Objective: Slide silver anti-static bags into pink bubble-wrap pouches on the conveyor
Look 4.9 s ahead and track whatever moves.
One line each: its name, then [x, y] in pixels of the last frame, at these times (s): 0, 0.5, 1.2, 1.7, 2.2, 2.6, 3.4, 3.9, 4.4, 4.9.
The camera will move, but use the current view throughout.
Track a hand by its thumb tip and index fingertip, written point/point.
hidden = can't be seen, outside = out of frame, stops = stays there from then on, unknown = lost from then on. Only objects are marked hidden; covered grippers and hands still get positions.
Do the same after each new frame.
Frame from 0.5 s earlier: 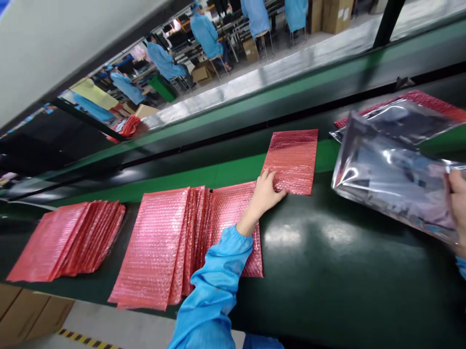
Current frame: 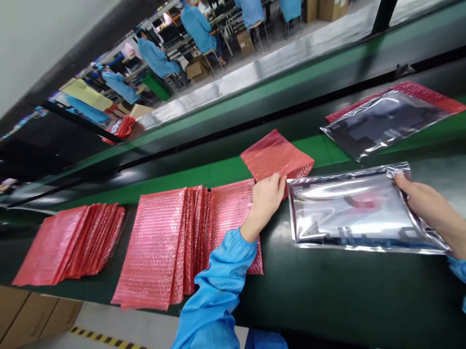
silver anti-static bag: [360, 209] [363, 204] [368, 196] [371, 196] [318, 228] [318, 308] [317, 338] outside [268, 193] hidden
pink bubble-wrap pouch: [277, 158] [274, 166] [281, 169] [291, 180] [282, 176] [290, 213] [308, 234] [308, 285] [324, 183] [246, 161]
left hand: [283, 179]/[280, 184] [282, 200]/[282, 197] [292, 208]/[292, 212] [317, 222]/[319, 229] [280, 214]/[276, 200] [277, 265]/[275, 245] [267, 279]/[272, 283] outside [164, 221]/[172, 239] [134, 205]/[133, 226]

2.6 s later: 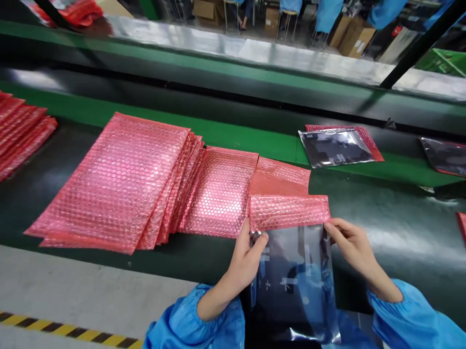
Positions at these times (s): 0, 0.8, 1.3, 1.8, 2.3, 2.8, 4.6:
silver anti-static bag: [293, 271] [280, 297] [282, 343] [373, 139] hidden hidden hidden
pink bubble-wrap pouch: [284, 194] [293, 215] [280, 257] [326, 176] [274, 129] [97, 169] [97, 169]
left hand: [268, 231]/[265, 216] [244, 246]/[247, 250] [230, 313]/[228, 333] [215, 136]/[215, 159] [168, 102]/[162, 125] [44, 278]/[71, 270] [7, 208]/[1, 208]
right hand: [325, 225]/[320, 229] [316, 287]/[319, 300] [318, 330]/outside unknown

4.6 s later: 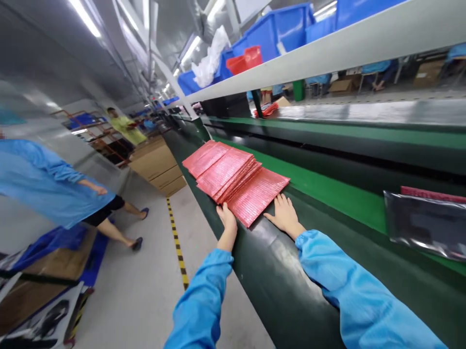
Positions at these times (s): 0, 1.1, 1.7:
silver anti-static bag: [428, 225] [455, 223] outside
pink bubble-wrap pouch: [433, 195] outside outside
left hand: [225, 199]/[221, 197] [396, 211]/[393, 200] [428, 224]/[395, 199]
right hand: [264, 212]/[273, 198] outside outside

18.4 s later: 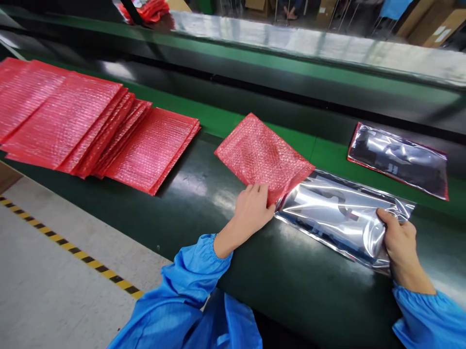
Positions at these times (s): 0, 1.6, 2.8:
silver anti-static bag: hidden [348, 204] [294, 309]
pink bubble-wrap pouch: [264, 159] [277, 156] [292, 199]
left hand: [269, 203]/[268, 201] [295, 224]/[286, 229] [271, 243]/[273, 240]

